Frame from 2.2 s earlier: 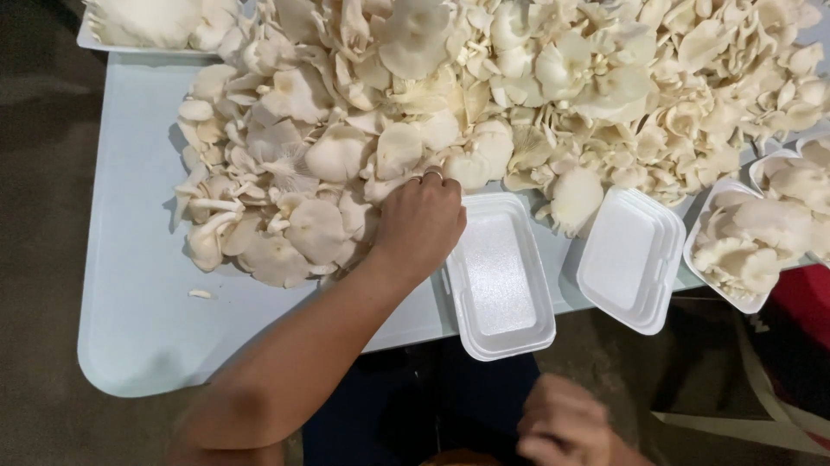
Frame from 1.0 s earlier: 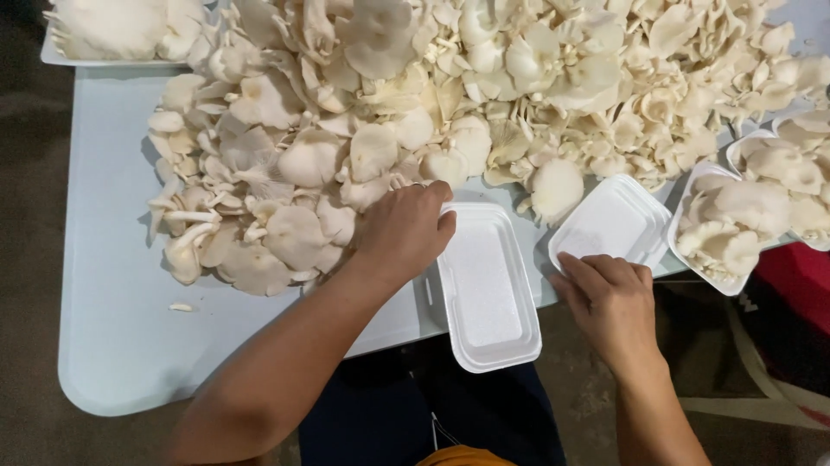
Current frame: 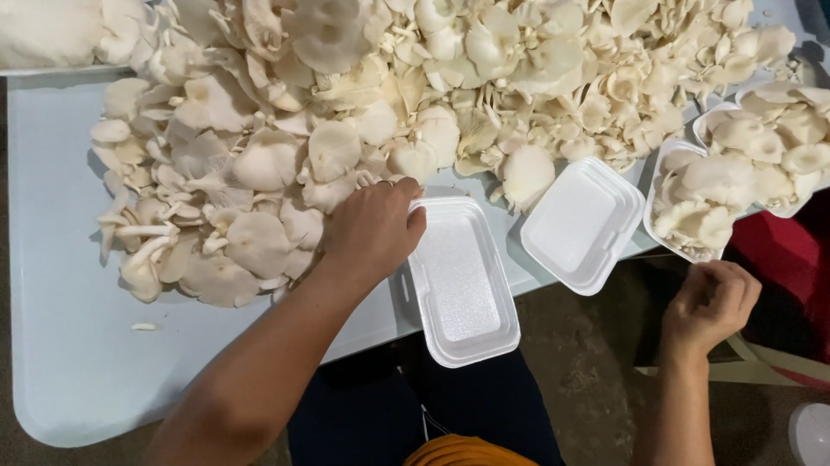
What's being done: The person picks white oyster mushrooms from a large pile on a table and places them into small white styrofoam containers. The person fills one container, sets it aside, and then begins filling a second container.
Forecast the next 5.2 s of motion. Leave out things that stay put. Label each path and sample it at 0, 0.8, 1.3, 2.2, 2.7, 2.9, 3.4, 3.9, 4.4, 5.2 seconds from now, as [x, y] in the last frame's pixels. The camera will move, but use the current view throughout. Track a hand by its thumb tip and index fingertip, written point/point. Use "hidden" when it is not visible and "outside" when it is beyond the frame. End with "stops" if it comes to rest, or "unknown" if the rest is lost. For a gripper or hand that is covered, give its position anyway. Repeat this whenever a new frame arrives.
stack of white styrofoam trays: [459, 281] [460, 282] [462, 283] [464, 279] [464, 273] [468, 257] [491, 266] [490, 290] [477, 292] [470, 271]
single white styrofoam tray: [582, 225] [582, 225] [582, 225] [613, 225] [610, 252] [619, 257] [593, 261] [480, 260] [465, 276] hidden
left hand: [416, 210]/[414, 198] [415, 211]/[413, 198] [415, 212]/[412, 199] [416, 211]/[410, 202] [424, 204]/[419, 197] [416, 190]/[416, 190] [429, 185]/[429, 182] [442, 213]/[431, 206] [444, 237]/[442, 199] [427, 214]/[427, 197]
right hand: [710, 269]/[706, 268] [741, 267]/[741, 250] [746, 254]/[755, 237] [629, 278]/[618, 276] [640, 304]/[628, 306] [649, 311]/[635, 314] [606, 332]/[594, 323] [531, 314]/[549, 322] [519, 309]/[515, 292] [575, 244]/[593, 237]

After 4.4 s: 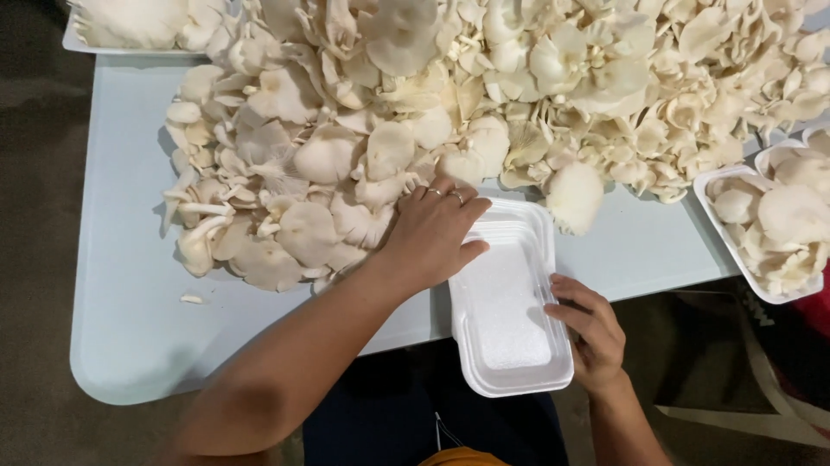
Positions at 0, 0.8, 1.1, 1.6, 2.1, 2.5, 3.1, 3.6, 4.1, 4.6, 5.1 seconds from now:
stack of white styrofoam trays: [511, 303] [505, 281] stops
small oyster mushroom cluster: hidden [675, 183] [668, 185] [582, 198] [490, 269] [490, 269] [490, 269] [494, 270] [488, 213] [498, 240] [496, 241]
torn oyster mushroom piece: hidden hidden hidden hidden hidden hidden hidden hidden [498, 273] [529, 266] [513, 306]
left hand: [482, 245]/[484, 207] [468, 220]/[470, 203] [471, 220]/[468, 205] [464, 221]/[470, 213] [461, 228]/[467, 216] [462, 228]/[469, 216] [462, 221]/[469, 212] [478, 281]/[506, 259] [480, 220]/[498, 203] [470, 245]/[488, 231] [481, 251]/[481, 219]
right hand: [553, 325]/[551, 307] [619, 266]/[638, 261] [654, 178]/[675, 161] [622, 230]/[616, 212] [649, 241]/[636, 210] [640, 230]/[618, 213] [654, 262]/[647, 264] [705, 341]/[697, 322] [525, 266]/[505, 248] [556, 288]/[549, 281] [550, 277]/[542, 261]

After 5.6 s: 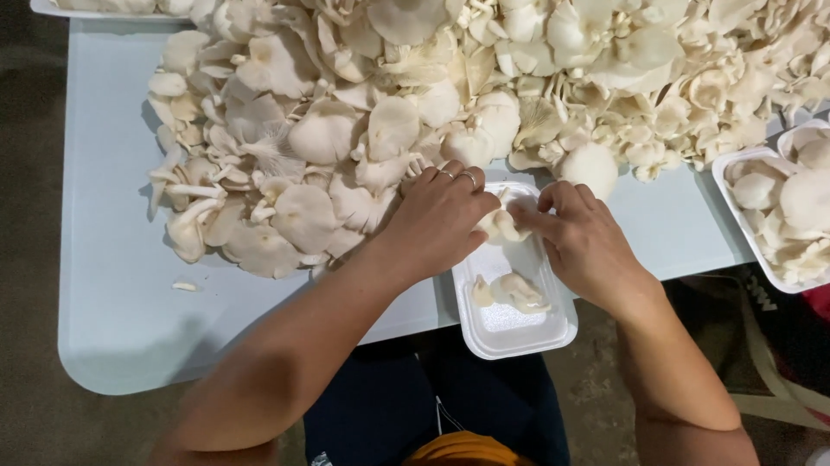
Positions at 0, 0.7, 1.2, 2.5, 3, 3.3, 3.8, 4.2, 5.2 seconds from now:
stack of white styrofoam trays: [512, 269] [512, 269] [512, 269] [513, 283] [518, 273] [520, 272] [602, 275] [534, 286] [520, 263]
small oyster mushroom cluster: [503, 224] [504, 219] [507, 223] [523, 212] stops
left hand: [479, 232]/[487, 208] [486, 232]/[474, 206] [484, 223]/[481, 207] [479, 209]/[484, 192] [473, 198]/[471, 189] [475, 200]/[472, 187] [480, 199]/[482, 190] [439, 197]/[460, 202] [504, 229]/[500, 211]
right hand: [544, 223]/[513, 219] [619, 401]/[616, 387] [539, 236]/[532, 222] [550, 267]/[567, 230] [576, 283]/[574, 247] [573, 317]/[577, 264] [659, 313]/[657, 275] [595, 322]/[598, 277] [663, 168]/[680, 145]

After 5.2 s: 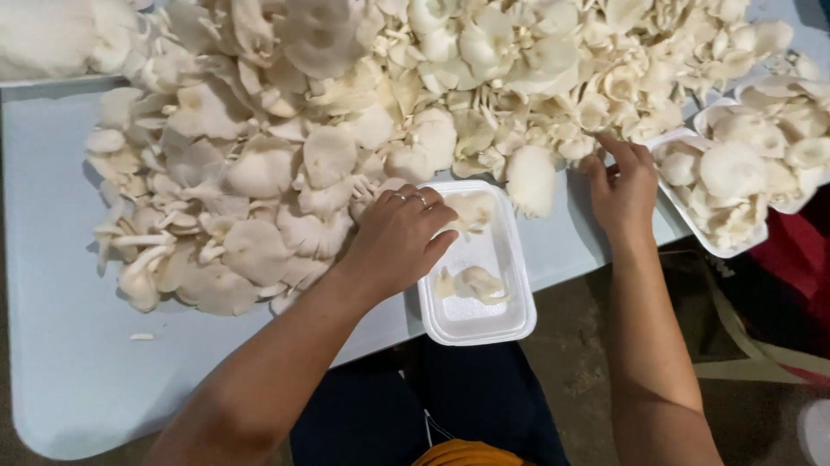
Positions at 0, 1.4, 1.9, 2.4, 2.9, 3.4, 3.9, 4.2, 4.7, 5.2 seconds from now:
small round-capped oyster mushroom: hidden [543, 171] [543, 171] [543, 171] [543, 171] [563, 168] [460, 222] [456, 222] [459, 232] [457, 237]
left hand: [452, 234]/[447, 218] [461, 233]/[464, 244] [466, 261]/[459, 265] [454, 234]/[453, 242] [448, 204]/[428, 232] [437, 203]/[442, 203] [466, 233]/[471, 206] [456, 238]/[470, 204] [451, 238]/[471, 212] [449, 236]/[469, 209]
right hand: [595, 158]/[606, 135] [482, 255]/[484, 249] [473, 265]/[475, 260] [483, 262]/[484, 257] [475, 250]/[478, 244] [579, 157]/[575, 149] [487, 241]/[496, 239] [470, 252]/[478, 239] [584, 163]/[595, 132] [578, 155]/[577, 141]

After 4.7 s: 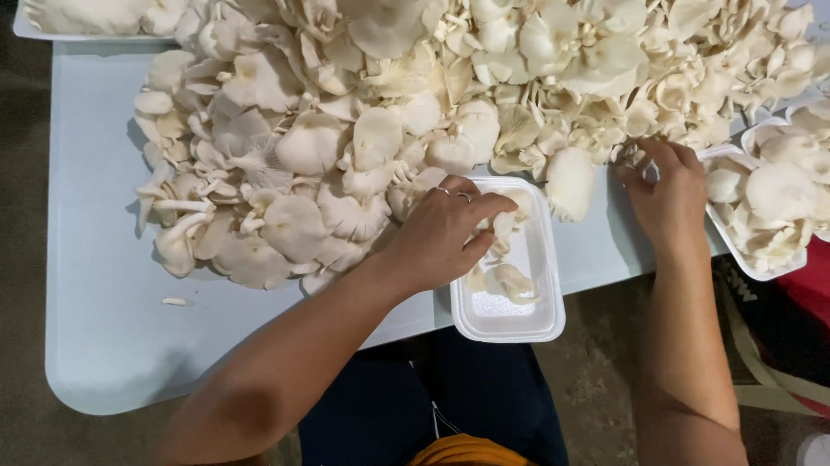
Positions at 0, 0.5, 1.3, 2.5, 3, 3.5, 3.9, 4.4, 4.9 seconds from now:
pale oyster mushroom: [635, 158] [627, 158] [568, 181] [513, 272] [514, 270] [506, 267] stops
tiny mushroom piece: hidden hidden [620, 187] [620, 187] [620, 187] [620, 187] [620, 187] [528, 239] hidden
left hand: [489, 233]/[512, 209] [486, 231]/[509, 206] [471, 223]/[500, 210] [505, 285]/[504, 279] [504, 282]/[497, 281] [517, 240]/[504, 227] [488, 214]/[485, 211] [510, 223]/[502, 200] [510, 228]/[492, 211]
right hand: [626, 171]/[641, 140] [619, 162]/[620, 148] [596, 216]/[589, 217] [533, 301]/[540, 287] [570, 297]/[566, 295] [784, 305]/[765, 308] [643, 218]/[649, 188] [541, 244]/[538, 234] [597, 136]/[593, 112]

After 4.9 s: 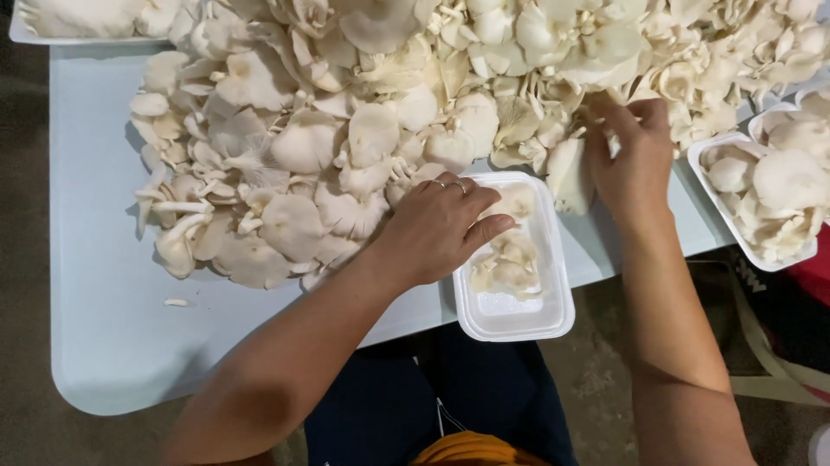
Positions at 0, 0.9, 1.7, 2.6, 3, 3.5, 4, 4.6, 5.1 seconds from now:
small white mushroom cap: [599, 106] [639, 108] [626, 137] [657, 118] [644, 107] [637, 136] [559, 223] [509, 242] [505, 239]
left hand: [507, 223]/[490, 206] [502, 211]/[492, 206] [503, 214]/[490, 205] [504, 215]/[490, 207] [506, 214]/[491, 206] [504, 214]/[490, 205] [495, 207]/[486, 204] [485, 214]/[491, 202] [480, 216]/[488, 207]
right hand: [597, 127]/[592, 102] [633, 138]/[644, 127] [637, 135]/[643, 128] [663, 134]/[654, 110] [651, 129]/[658, 112] [666, 124]/[665, 132] [575, 224]/[592, 228] [504, 249]/[510, 244] [613, 152]/[622, 147]

